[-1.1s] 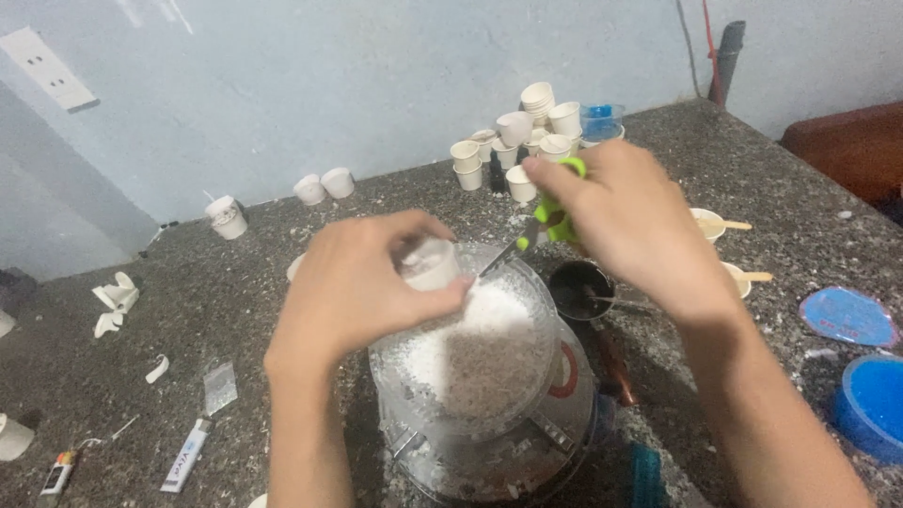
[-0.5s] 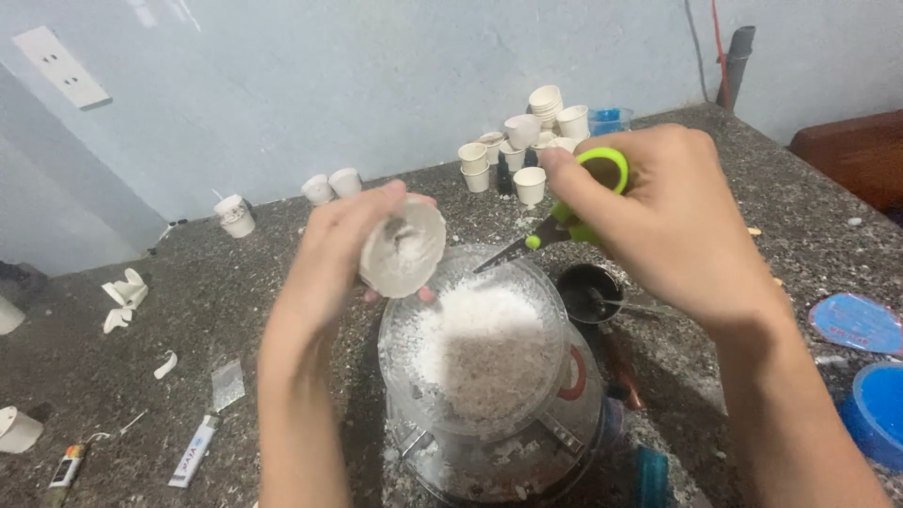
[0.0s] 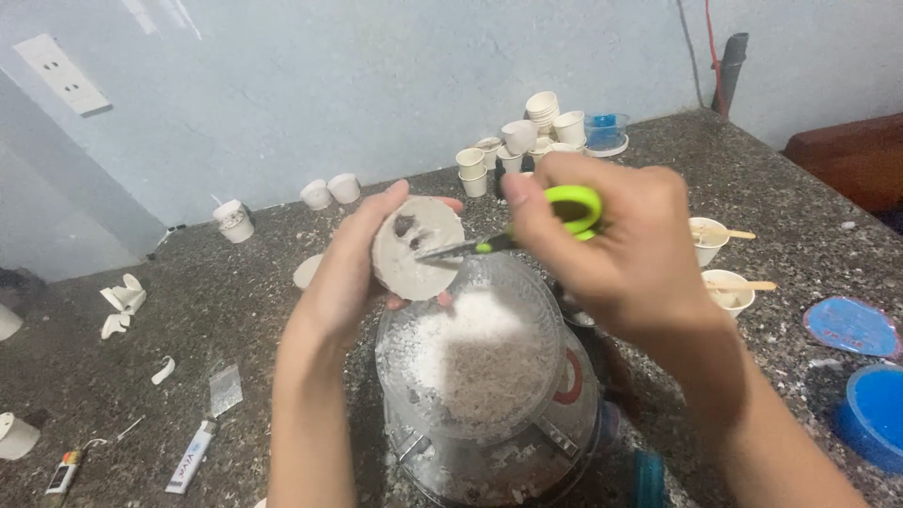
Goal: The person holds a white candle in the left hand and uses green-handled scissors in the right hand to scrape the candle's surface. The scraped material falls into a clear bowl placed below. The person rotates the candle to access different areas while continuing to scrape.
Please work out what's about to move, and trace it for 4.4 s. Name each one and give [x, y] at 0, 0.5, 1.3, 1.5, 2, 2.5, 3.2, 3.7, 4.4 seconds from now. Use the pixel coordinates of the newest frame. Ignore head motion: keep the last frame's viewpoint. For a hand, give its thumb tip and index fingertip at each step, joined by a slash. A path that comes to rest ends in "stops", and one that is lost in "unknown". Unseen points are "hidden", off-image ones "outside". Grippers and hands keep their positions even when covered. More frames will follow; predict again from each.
white candle: [416, 247] [414, 251] [390, 214] [379, 223] [391, 232] [389, 222] [402, 233] [401, 232] [430, 245]
green-handled scissors: [508, 240] [511, 242] [451, 246] [467, 245] [473, 241] [517, 225] [494, 238] [507, 236] [497, 235]
left hand: [403, 185]/[468, 212] [402, 184]/[467, 223] [377, 186]/[415, 152] [362, 202]/[407, 178] [360, 192]/[436, 188] [384, 186]/[418, 189] [383, 173]/[449, 201] [381, 176]/[444, 196] [424, 189]/[474, 221]
right hand: [509, 196]/[552, 262] [481, 224]/[502, 253] [421, 246]/[453, 259] [442, 238]/[464, 264] [468, 227]/[491, 261] [486, 219]/[515, 250] [466, 222]/[504, 261] [479, 212]/[523, 260] [471, 210]/[515, 249]

